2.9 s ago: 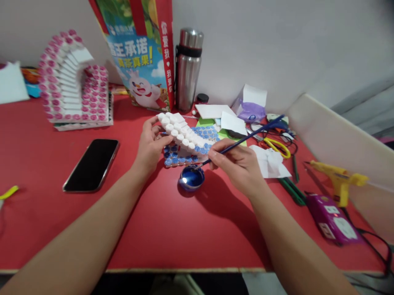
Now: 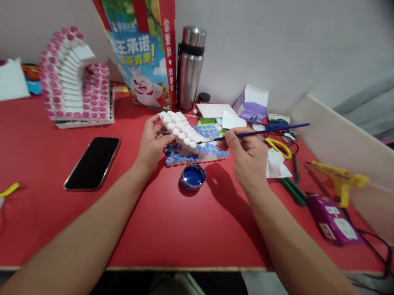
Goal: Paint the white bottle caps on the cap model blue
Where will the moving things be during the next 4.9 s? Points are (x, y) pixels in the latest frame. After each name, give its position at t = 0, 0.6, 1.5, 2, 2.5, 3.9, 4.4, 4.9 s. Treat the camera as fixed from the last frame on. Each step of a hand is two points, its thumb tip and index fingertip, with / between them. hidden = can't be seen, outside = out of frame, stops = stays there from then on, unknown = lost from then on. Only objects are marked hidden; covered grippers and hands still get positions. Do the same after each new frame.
long blue paintbrush: (254, 134) (244, 136) (247, 137) (247, 138) (243, 138) (245, 132) stops
right hand: (223, 128)/(225, 137) (214, 134)/(213, 140) (217, 135)/(217, 142) (214, 136)/(215, 144) (212, 137)/(212, 143) (216, 130)/(215, 137) (213, 131)/(215, 137) (213, 132)/(215, 138)

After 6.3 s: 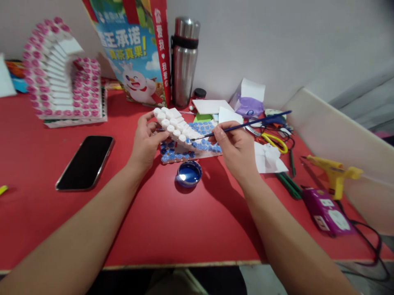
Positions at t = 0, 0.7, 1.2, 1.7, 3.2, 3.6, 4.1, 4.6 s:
long blue paintbrush: (242, 126) (242, 127) (250, 126) (223, 140) (245, 130) stops
right hand: (211, 124)/(214, 132) (211, 126)/(213, 135) (216, 126)/(218, 137) (196, 153)/(200, 163) (210, 142)/(211, 151) (209, 143)/(209, 152) (211, 131)/(211, 139) (210, 132)/(210, 139)

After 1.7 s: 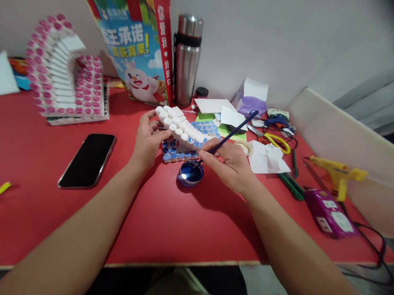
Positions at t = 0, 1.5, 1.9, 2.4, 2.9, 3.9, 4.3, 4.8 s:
long blue paintbrush: (226, 139) (249, 129) (246, 130) (250, 131) (247, 132) (249, 130) (244, 132) (244, 131)
right hand: (198, 152)/(202, 162) (213, 141)/(214, 150) (212, 142)/(212, 151) (215, 130)/(214, 138) stops

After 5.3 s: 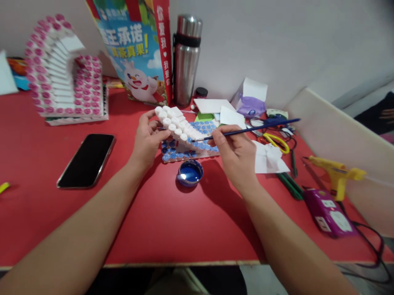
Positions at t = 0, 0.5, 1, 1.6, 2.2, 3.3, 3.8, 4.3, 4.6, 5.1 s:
long blue paintbrush: (246, 130) (228, 140) (229, 138) (248, 129) (249, 130) (246, 129) stops
right hand: (215, 130)/(213, 137) (197, 154)/(201, 163) (200, 151)/(202, 162) (214, 142)/(215, 151) (216, 127)/(215, 137) (213, 129)/(212, 137) (213, 130)/(212, 137) (211, 131)/(212, 138) (210, 131)/(210, 138) (208, 133)/(207, 139)

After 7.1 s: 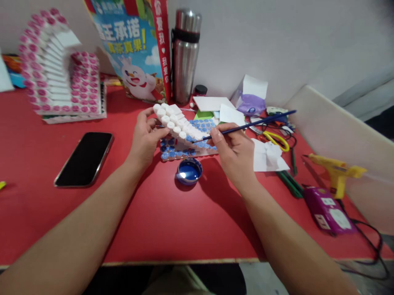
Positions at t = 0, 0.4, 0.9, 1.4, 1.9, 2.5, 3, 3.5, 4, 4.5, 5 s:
long blue paintbrush: (244, 127) (245, 128) (242, 128) (244, 128) (273, 121) (259, 145) (258, 133) (266, 130) (284, 108) (234, 136) (222, 140)
left hand: (170, 130)/(158, 110) (169, 131)/(157, 110) (169, 130)/(157, 109) (169, 130)/(157, 110) (168, 131)/(158, 109) (168, 131)/(157, 110) (169, 133)/(158, 113) (171, 134)/(163, 119) (172, 133)/(162, 116) (171, 134)/(160, 114) (170, 135)/(159, 112)
right hand: (211, 128)/(211, 136) (209, 127)/(209, 137) (209, 129)/(209, 138) (210, 128)/(209, 137) (239, 111)/(238, 120) (244, 130)/(246, 144) (241, 122)/(240, 130) (257, 117)/(251, 132) (238, 108)/(234, 121) (197, 147)/(201, 155) (195, 150)/(198, 158)

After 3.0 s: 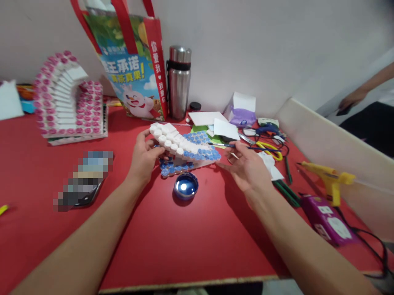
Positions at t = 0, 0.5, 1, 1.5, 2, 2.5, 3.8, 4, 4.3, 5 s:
long blue paintbrush: (247, 147) (254, 144) (258, 132) (224, 152) (215, 155) (232, 148) (256, 123) (248, 126) (241, 130) (239, 131)
right hand: (231, 138)/(232, 144) (244, 133)/(242, 146) (222, 131)/(220, 141) (192, 164)/(196, 170) (190, 165)/(193, 173) (201, 156)/(204, 166) (227, 115)/(226, 131) (223, 125)/(222, 140) (217, 128)/(216, 140) (214, 130)/(214, 142)

